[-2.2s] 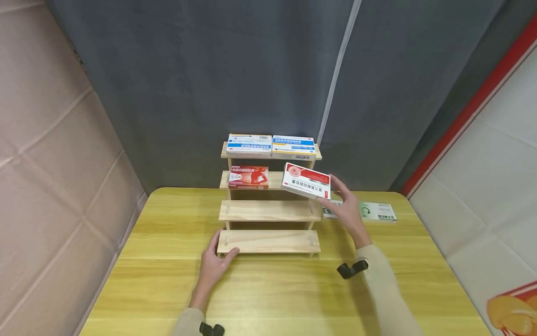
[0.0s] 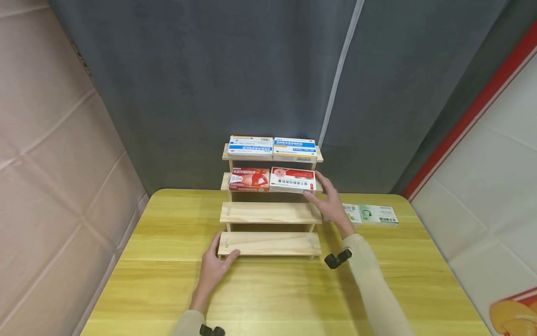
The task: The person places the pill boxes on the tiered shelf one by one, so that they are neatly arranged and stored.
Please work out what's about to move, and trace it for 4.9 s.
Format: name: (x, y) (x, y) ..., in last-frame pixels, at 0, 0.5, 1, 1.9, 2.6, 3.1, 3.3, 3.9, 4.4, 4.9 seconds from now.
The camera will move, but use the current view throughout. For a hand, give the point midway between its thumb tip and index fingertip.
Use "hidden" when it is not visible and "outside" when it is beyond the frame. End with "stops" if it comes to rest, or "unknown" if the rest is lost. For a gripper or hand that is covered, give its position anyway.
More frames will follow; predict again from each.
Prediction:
right hand: (311, 182) (310, 184) (319, 186) (337, 195) (344, 204) (348, 206) (348, 209) (349, 213) (354, 220) (357, 220)

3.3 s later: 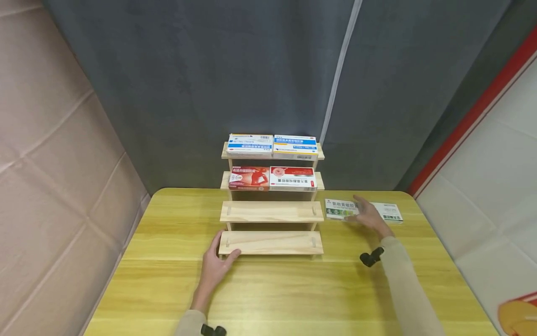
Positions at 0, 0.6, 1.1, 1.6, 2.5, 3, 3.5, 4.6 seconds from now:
white pill box with green picture strip: (343, 210) (342, 211) (342, 213) (344, 215) (349, 210) (353, 207) (353, 204) (353, 198)
right hand: (351, 207) (351, 212) (357, 219) (360, 219) (365, 217) (368, 216) (369, 216) (367, 212)

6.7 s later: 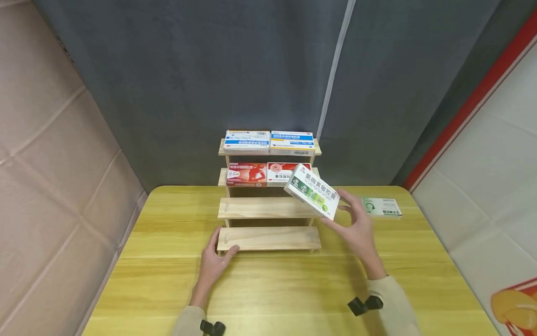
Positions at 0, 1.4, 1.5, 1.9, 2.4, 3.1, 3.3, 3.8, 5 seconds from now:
white pill box with green picture strip: (312, 191) (269, 207) (268, 209) (264, 211) (256, 210) (251, 208) stops
right hand: (332, 206) (287, 216) (286, 217) (282, 217) (273, 214) (267, 210) (265, 209) (265, 208) (282, 211)

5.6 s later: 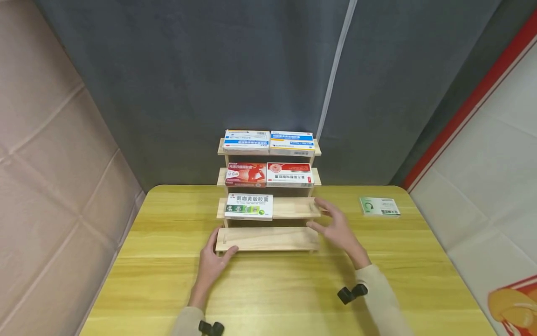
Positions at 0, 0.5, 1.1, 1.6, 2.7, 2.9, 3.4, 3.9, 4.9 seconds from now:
green and white pill box with ring logo: (379, 206) (379, 206) (379, 206) (379, 206) (378, 207) (378, 207) (375, 208) (373, 210) (370, 212)
right hand: (312, 212) (337, 214) (363, 210) (374, 207) (384, 213) (383, 215) (382, 216) (381, 215) (383, 221)

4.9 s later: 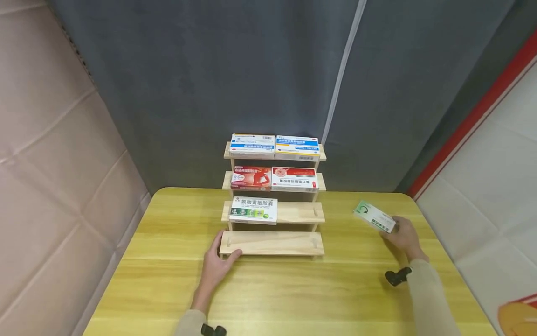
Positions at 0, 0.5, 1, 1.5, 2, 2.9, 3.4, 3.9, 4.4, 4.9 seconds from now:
green and white pill box with ring logo: (375, 217) (375, 219) (384, 219) (383, 218) (385, 213) (374, 208) (366, 211) (341, 220) (318, 219) (305, 214)
right hand: (389, 228) (391, 232) (402, 229) (403, 226) (406, 224) (397, 223) (389, 224) (366, 229) (342, 224) (327, 217)

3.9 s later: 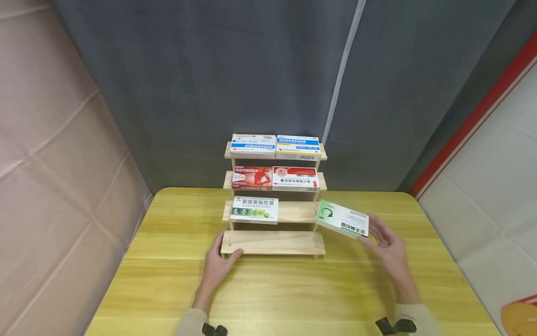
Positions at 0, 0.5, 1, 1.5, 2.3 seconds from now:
green and white pill box with ring logo: (342, 219) (319, 219) (306, 214) (302, 212) (300, 210)
right hand: (367, 228) (343, 223) (328, 216) (323, 214) (320, 211)

